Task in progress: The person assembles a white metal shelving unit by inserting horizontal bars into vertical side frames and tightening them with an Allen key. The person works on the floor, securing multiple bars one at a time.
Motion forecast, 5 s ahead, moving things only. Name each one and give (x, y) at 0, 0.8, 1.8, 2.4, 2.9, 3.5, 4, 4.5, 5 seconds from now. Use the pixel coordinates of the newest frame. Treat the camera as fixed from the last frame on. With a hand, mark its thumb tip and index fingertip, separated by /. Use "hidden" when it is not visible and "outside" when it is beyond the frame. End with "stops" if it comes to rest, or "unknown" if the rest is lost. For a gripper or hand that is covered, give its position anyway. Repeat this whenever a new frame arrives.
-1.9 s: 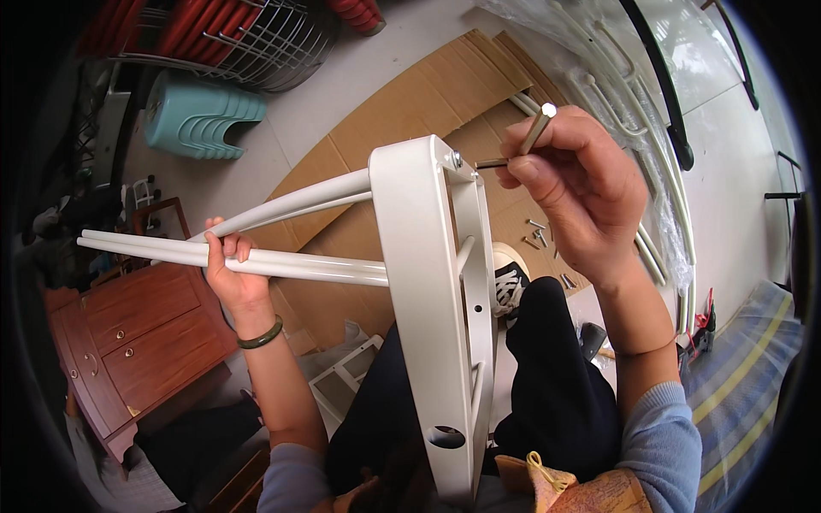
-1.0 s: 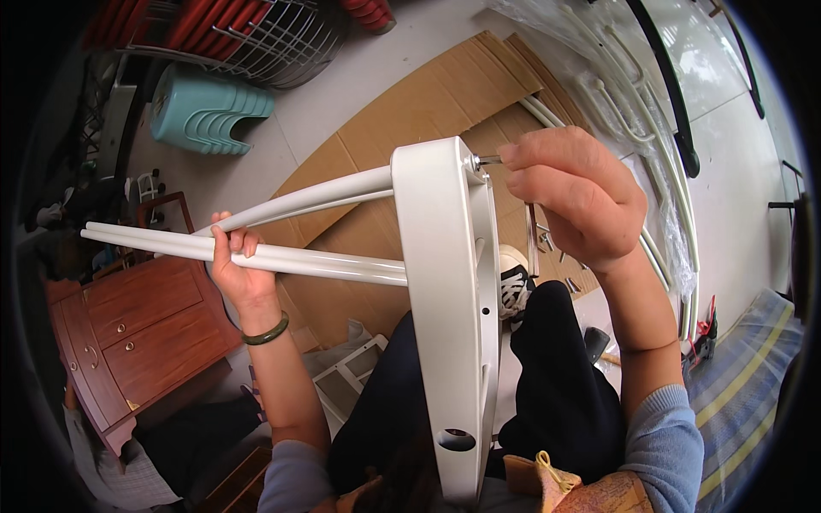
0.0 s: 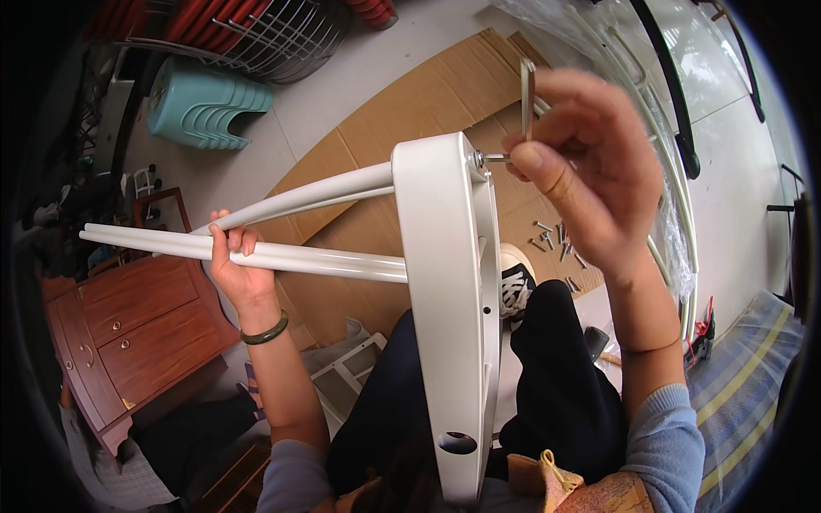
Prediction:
white metal side frame with bars: (453, 308) (450, 308) (445, 307) (458, 310) (453, 306) (477, 310) (508, 306) (511, 400) outside
Allen key: (527, 115) (515, 176) (499, 121) (530, 211) (517, 203) (532, 147) (560, 171) (587, 196) (538, 262)
curved white metal bar: (272, 250) (270, 251) (266, 250) (266, 239) (265, 241) (268, 236) (267, 232) (248, 251) (208, 447)
curved white metal bar: (253, 259) (251, 260) (251, 259) (253, 253) (253, 254) (257, 251) (254, 237) (243, 254) (208, 449)
left hand: (212, 226)/(217, 216) (211, 229)/(217, 218) (211, 229)/(214, 220) (210, 221)/(216, 228) (209, 223)/(217, 229) (209, 221)/(217, 228) (221, 210)/(230, 210) (219, 225)/(221, 226) (159, 436)/(166, 433)
right hand: (534, 144)/(524, 106) (521, 173)/(521, 146) (499, 113)/(497, 105) (510, 169)/(505, 157) (525, 268)/(505, 155) (521, 93)/(519, 154) (610, 58)/(572, 70) (571, 181)/(555, 217) (548, 359)/(547, 360)

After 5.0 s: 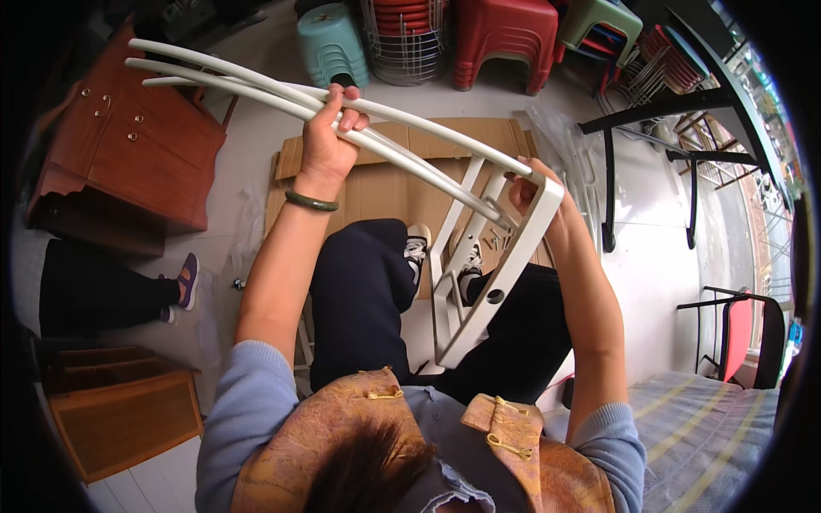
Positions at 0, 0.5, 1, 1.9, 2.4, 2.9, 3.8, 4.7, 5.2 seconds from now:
white metal side frame with bars: (498, 267) (473, 187) (468, 206) (480, 192) (467, 174) stops
Allen key: (515, 172) (492, 198) (471, 223) hidden hidden (530, 144) (535, 233) (522, 135) (518, 136)
curved white metal bar: (344, 126) (295, 178) (275, 213) (173, 202) (260, 113) (349, 99) (350, 108) (354, 111) (362, 111)
curved white metal bar: (336, 128) (288, 178) (269, 209) (165, 196) (236, 122) (327, 112) (319, 137) (327, 132) (335, 133)
left hand: (337, 90)/(338, 96) (287, 147)/(288, 146) (249, 188)/(253, 192) (150, 178)/(167, 171) (252, 101)/(253, 104) (326, 87)/(328, 92) (307, 101)/(310, 102) (321, 99)/(323, 103) (327, 99)/(330, 103)
right hand: (524, 156)/(522, 168) (480, 189)/(474, 192) (456, 235)/(457, 238) (463, 238)/(476, 235) (447, 227)/(456, 217) (524, 150)/(521, 148) (516, 233)/(517, 236) (506, 128)/(507, 129) (499, 129)/(499, 131)

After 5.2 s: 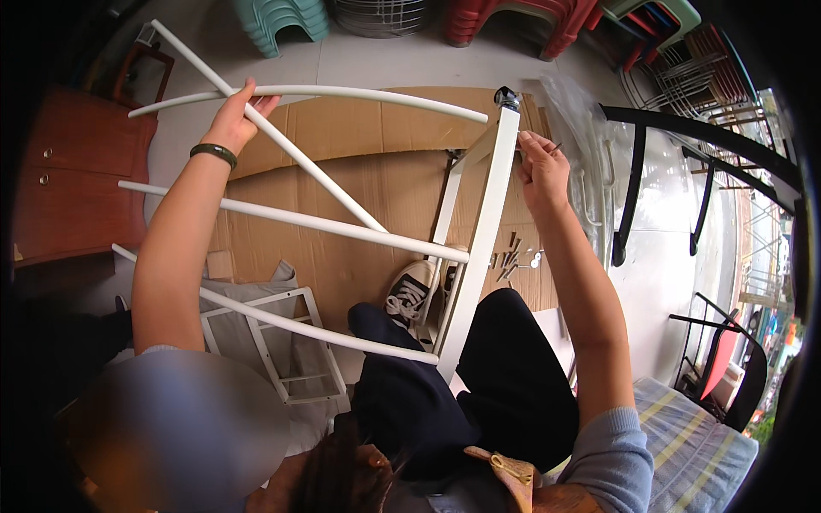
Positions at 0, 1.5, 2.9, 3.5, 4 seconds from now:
Allen key: (554, 150) hidden hidden (542, 138) hidden

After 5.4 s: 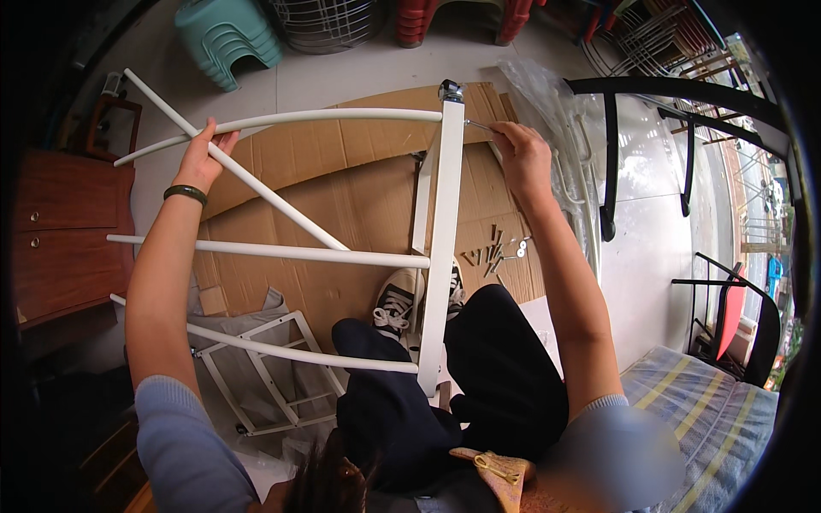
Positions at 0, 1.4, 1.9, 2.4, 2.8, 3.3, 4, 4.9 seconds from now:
curved white metal bar: (231, 164) (232, 166) (231, 167) (229, 164) (229, 163) (231, 166) (234, 155) (251, 130)
right hand: (500, 135)/(498, 128) (513, 141)/(513, 125) (514, 119)/(505, 128) (513, 126)/(505, 133) (510, 130)/(506, 135) (518, 120)/(503, 126) (505, 116)/(491, 123) (507, 117)/(495, 122)

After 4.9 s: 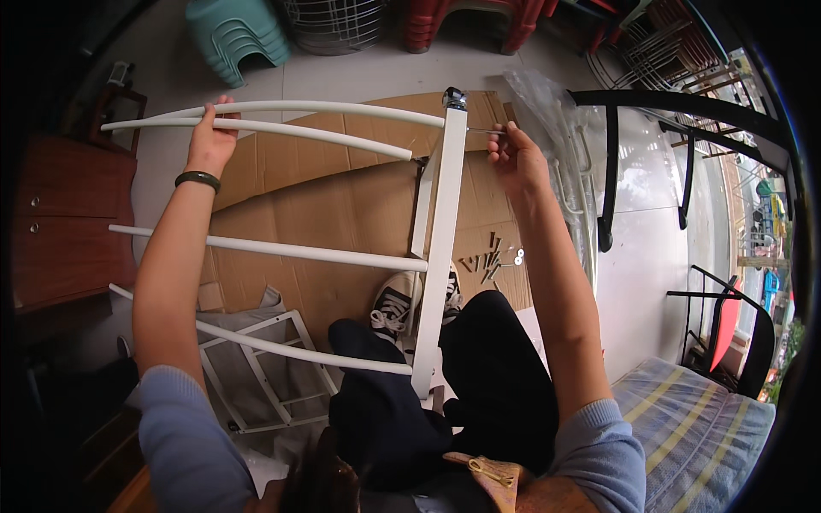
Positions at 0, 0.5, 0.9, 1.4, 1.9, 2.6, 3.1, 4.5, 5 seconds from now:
curved white metal bar: (257, 126) (259, 126) (257, 128) (259, 140) (260, 142) (260, 146) (262, 147) (258, 142) (255, 137)
left hand: (215, 103)/(217, 102) (214, 108)/(218, 107) (216, 111)/(217, 111) (217, 115)/(219, 114) (217, 116)/(218, 115) (219, 120)/(221, 118) (220, 122)/(221, 120) (219, 116)/(219, 115) (217, 111)/(221, 108)
right hand: (512, 125)/(499, 129) (513, 131)/(498, 133) (498, 132)/(489, 130) (480, 137)/(474, 131) (484, 135)/(475, 130) (481, 115)/(476, 108) (481, 138)/(464, 142) (480, 134)/(470, 130) (485, 136)/(481, 135)

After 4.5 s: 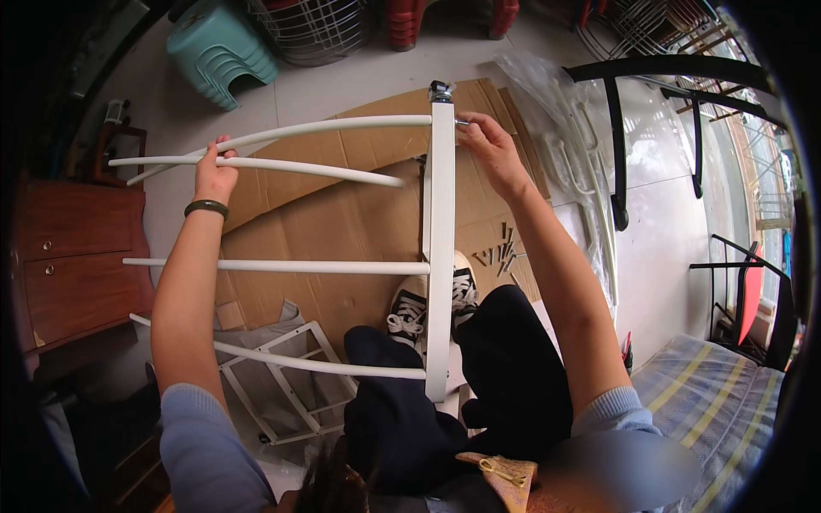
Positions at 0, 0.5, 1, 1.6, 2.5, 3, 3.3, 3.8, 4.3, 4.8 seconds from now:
Allen key: (466, 123) (469, 123) (472, 123) (468, 96) (463, 120) (463, 130) (462, 142) (476, 208) hidden hidden
curved white metal bar: (273, 133) (272, 130) (274, 130) (269, 130) (277, 129) (278, 128) (272, 128) (210, 150) (232, 145) (219, 168)
curved white metal bar: (255, 163) (251, 158) (253, 160) (257, 146) (270, 138) (271, 138) (265, 136) (197, 236) (122, 445) outside
left hand: (213, 144)/(213, 143) (210, 139)/(213, 135) (211, 138)/(214, 136) (208, 135)/(217, 134) (209, 132)/(217, 143) (209, 131)/(217, 140) (205, 133)/(219, 130) (124, 218)/(135, 207) (108, 418)/(106, 396) unknown
right hand: (471, 125)/(460, 123) (475, 126)/(471, 126) (472, 125)/(477, 124) (464, 102)/(469, 92) (463, 119)/(459, 101) (458, 126)/(461, 132) (458, 127)/(457, 138) (468, 219)/(473, 209) (435, 335)/(465, 317) (425, 337)/(426, 335)

